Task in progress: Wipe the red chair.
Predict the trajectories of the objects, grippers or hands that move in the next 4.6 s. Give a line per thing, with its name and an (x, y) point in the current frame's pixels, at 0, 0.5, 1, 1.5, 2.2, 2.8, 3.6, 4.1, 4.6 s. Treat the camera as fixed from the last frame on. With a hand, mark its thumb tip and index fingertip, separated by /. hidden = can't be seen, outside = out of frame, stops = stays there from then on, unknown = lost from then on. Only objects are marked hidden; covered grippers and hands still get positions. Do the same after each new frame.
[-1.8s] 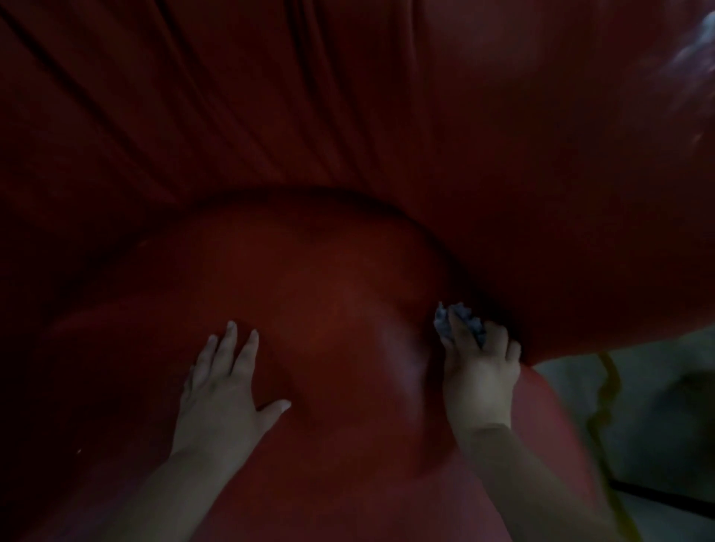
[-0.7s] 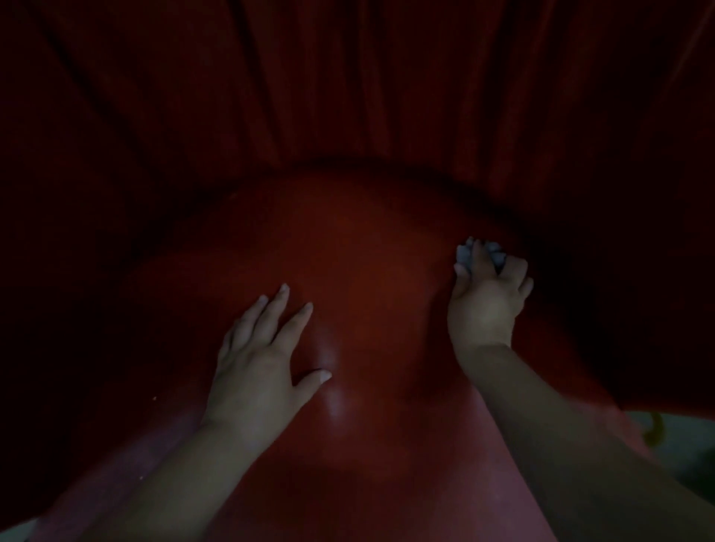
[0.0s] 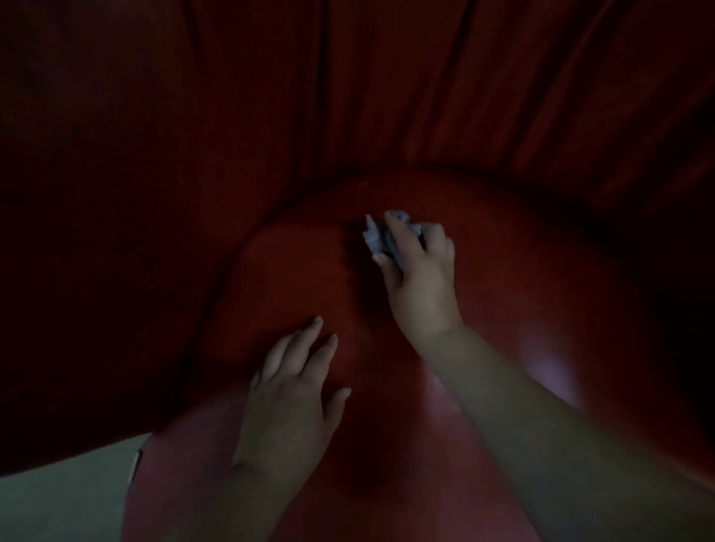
small blue-gray cloth: (390, 237) (274, 320) (327, 293) (364, 215) (342, 221) (376, 252) outside outside outside
left hand: (344, 399)/(333, 342) (257, 416)/(235, 375) (252, 405)/(229, 364) (287, 338)/(267, 292) (316, 314)/(297, 262) (270, 320)/(261, 256) unknown
right hand: (381, 253)/(389, 217) (273, 326)/(262, 312) (330, 306)/(314, 288) (356, 230)/(351, 203) (341, 234)/(327, 213) (365, 267)/(356, 234) outside outside outside

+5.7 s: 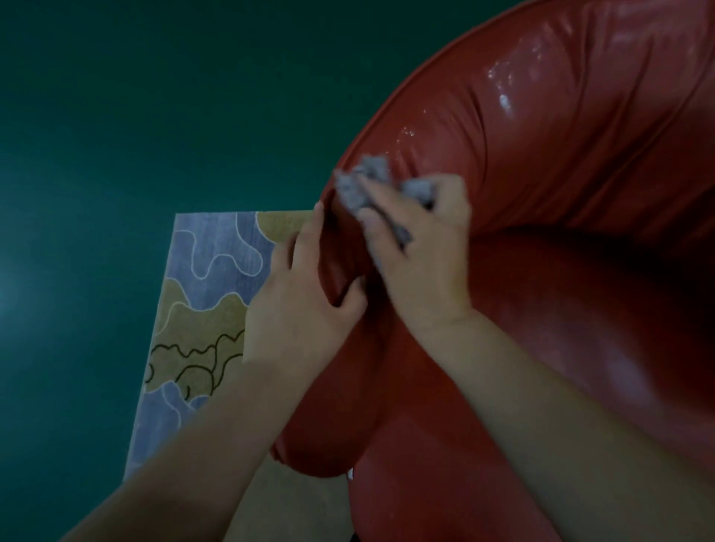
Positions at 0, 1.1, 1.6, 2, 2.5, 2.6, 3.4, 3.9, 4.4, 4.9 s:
small blue-gray cloth: (378, 192) (402, 147) (431, 101) (422, 127) (482, 86) (560, 45) (536, 73) (558, 25) (542, 17) (555, 19)
left hand: (364, 280)/(318, 200) (369, 280)/(317, 207) (369, 281)/(319, 208) (383, 264)/(331, 184) (432, 187)/(396, 93) (434, 184)/(397, 88) (484, 140)/(455, 40) (484, 138)/(450, 49) (478, 141)/(445, 55) (478, 142)/(448, 51)
right hand: (369, 207)/(368, 175) (396, 161)/(391, 138) (426, 111)/(420, 93) (413, 140)/(404, 115) (478, 101)/(477, 73) (544, 61)/(549, 34) (524, 94)/(572, 34) (564, 37)/outside (519, 7)/(537, 6) (533, 16)/outside

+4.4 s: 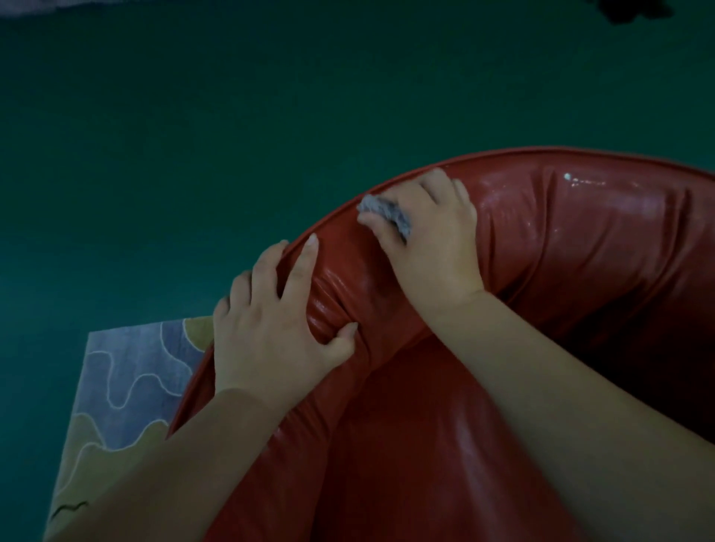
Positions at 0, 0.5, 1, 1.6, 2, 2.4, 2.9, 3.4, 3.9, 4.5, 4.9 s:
small blue-gray cloth: (387, 212) (398, 217) (394, 206) (433, 216) (439, 202) (464, 191) (465, 161) (466, 171) (532, 202) (548, 209) (575, 162)
left hand: (351, 325)/(304, 241) (352, 326)/(305, 240) (351, 325)/(305, 239) (371, 312)/(324, 218) (412, 299)/(369, 186) (412, 299)/(367, 189) (412, 292)/(366, 186) (410, 291)/(366, 187) (452, 283)/(441, 180) (447, 282)/(459, 184) (446, 280)/(457, 187)
right hand: (361, 208)/(381, 199) (373, 220)/(392, 195) (389, 211)/(399, 177) (426, 231)/(431, 216) (434, 211)/(439, 195) (465, 186)/(465, 171) (460, 152)/(461, 143) (465, 180)/(467, 161) (521, 214)/(527, 195) (534, 230)/(544, 209) (572, 167)/(572, 153)

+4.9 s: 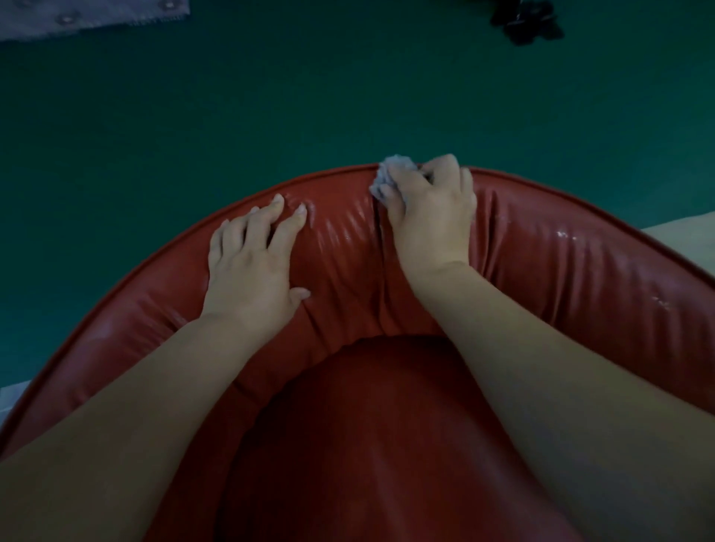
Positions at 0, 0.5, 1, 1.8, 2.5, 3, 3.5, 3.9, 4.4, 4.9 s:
small blue-gray cloth: (393, 179) (403, 181) (445, 182) (483, 191) (552, 288) (581, 272) (600, 308) (638, 342) (677, 368) (699, 388)
left hand: (304, 297)/(295, 208) (303, 294)/(294, 207) (302, 294)/(289, 207) (334, 286)/(342, 200) (434, 278)/(462, 206) (433, 280)/(457, 211) (436, 278)/(457, 207) (545, 317)/(580, 234) (543, 317)/(587, 242) (534, 317)/(580, 243)
right hand: (387, 183)/(393, 171) (396, 188)/(405, 175) (439, 188)/(445, 175) (479, 207)/(480, 190) (548, 304)/(546, 286) (565, 282)/(570, 270) (588, 318)/(588, 308) (625, 354)/(628, 342) (666, 381)/(667, 367) (682, 392)/(684, 386)

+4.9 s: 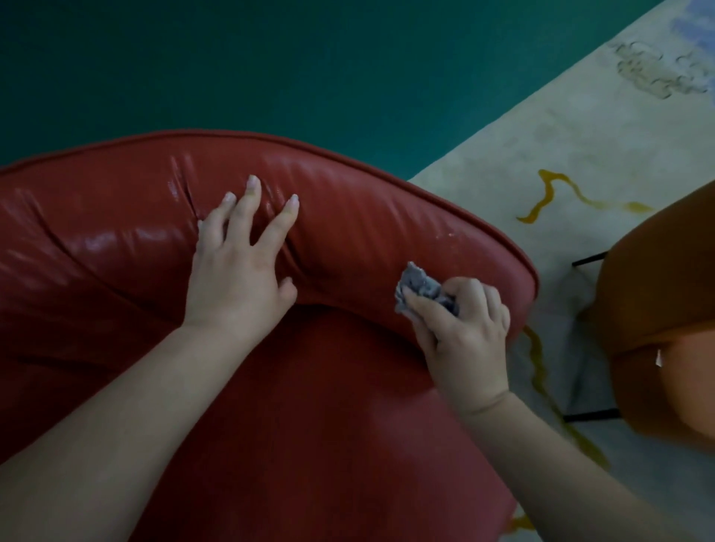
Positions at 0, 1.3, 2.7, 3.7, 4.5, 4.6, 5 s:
small blue-gray cloth: (421, 292) (452, 270) (401, 339) (358, 352) outside outside outside
left hand: (288, 281)/(288, 197) (293, 284)/(288, 200) (295, 286)/(291, 198) (220, 415)/(215, 373) outside outside outside
right hand: (409, 301)/(414, 294) (444, 265)/(445, 249) (403, 347)/(395, 333) (329, 370)/(352, 330) outside outside outside

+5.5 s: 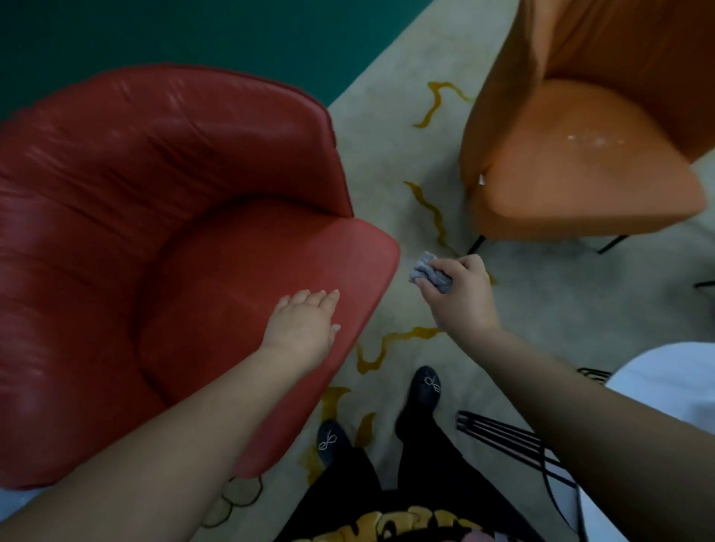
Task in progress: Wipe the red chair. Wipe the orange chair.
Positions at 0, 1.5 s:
small blue-gray cloth: (431, 274) (638, 134)
left hand: (340, 317)/(336, 280) (553, 129)/(558, 112)
right hand: (418, 278)/(430, 261) (630, 131)/(640, 129)

